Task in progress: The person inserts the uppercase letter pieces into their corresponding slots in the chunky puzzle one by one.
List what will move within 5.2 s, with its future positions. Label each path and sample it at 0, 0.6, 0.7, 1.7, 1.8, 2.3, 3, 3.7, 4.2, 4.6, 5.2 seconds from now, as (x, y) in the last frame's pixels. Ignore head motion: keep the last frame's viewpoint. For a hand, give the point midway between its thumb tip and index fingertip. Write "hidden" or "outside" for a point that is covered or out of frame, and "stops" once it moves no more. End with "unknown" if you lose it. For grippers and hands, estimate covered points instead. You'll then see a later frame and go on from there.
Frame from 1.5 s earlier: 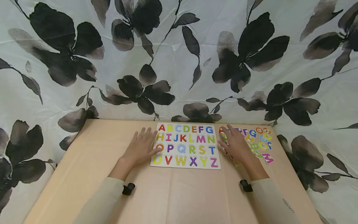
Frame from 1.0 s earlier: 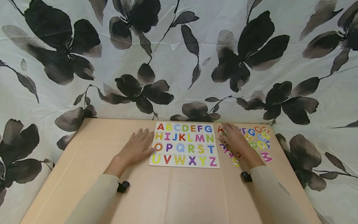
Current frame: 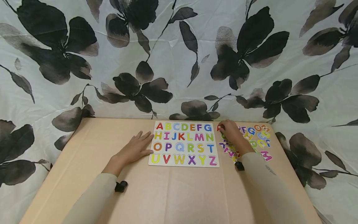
red letter A piece: (220, 128) (213, 127) (211, 127) (174, 124) (171, 124) (160, 126) stops
right hand: (218, 128) (213, 127) (211, 127) (173, 124) (169, 124) (159, 125) (157, 125) (174, 123) (201, 126) (230, 130) (263, 129)

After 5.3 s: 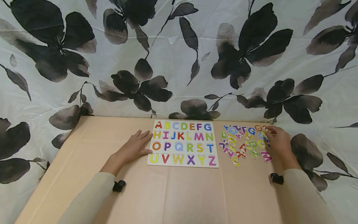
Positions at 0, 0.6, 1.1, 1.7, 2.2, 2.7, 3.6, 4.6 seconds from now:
yellow letter B piece: (266, 133) (266, 132) (265, 130) (249, 128) (226, 127) (198, 124) (168, 121) (168, 123)
right hand: (266, 130) (268, 133) (268, 131) (251, 128) (227, 126) (198, 125) (166, 122) (167, 123)

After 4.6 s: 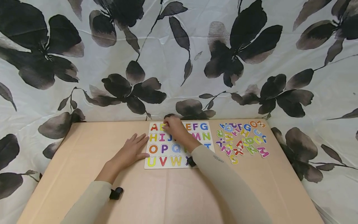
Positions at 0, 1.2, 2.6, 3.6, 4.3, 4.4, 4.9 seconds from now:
light blue letter C piece: (257, 132) (257, 132) (252, 128) (209, 125) (178, 124) (174, 124) (171, 125)
right hand: (162, 126) (226, 126) (253, 128) (209, 124) (177, 124) (173, 124) (169, 126)

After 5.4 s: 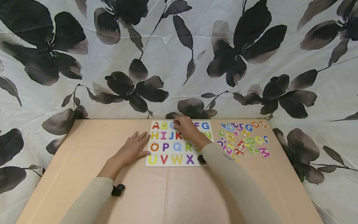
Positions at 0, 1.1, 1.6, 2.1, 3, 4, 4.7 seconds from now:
green letter D piece: (251, 141) (251, 141) (251, 141) (249, 140) (243, 134) (197, 123) (183, 124)
right hand: (172, 125) (222, 127) (248, 135) (252, 141) (245, 135) (196, 124) (180, 125)

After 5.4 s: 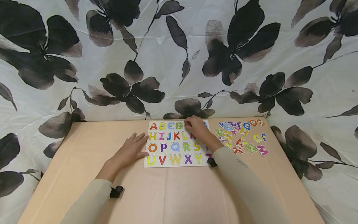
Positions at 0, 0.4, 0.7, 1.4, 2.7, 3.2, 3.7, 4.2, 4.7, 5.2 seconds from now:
orange letter E piece: (260, 123) (260, 123) (260, 123) (259, 122) (258, 127) (249, 124) (226, 127) (201, 127) (187, 126) (187, 125)
right hand: (183, 125) (203, 122) (224, 119) (260, 119) (260, 127) (250, 125) (227, 127) (200, 125) (185, 126) (185, 126)

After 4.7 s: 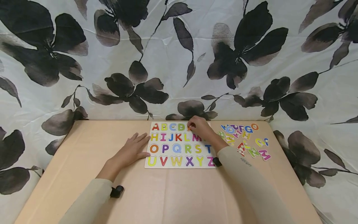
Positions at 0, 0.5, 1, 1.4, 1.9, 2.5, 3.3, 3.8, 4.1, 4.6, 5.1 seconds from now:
purple letter F piece: (242, 128) (242, 128) (242, 128) (242, 128) (242, 128) (242, 128) (241, 127) (221, 127) (210, 126) (198, 125) (198, 126)
right hand: (188, 128) (187, 127) (192, 125) (214, 124) (241, 125) (242, 128) (243, 126) (222, 127) (210, 126) (197, 125) (195, 127)

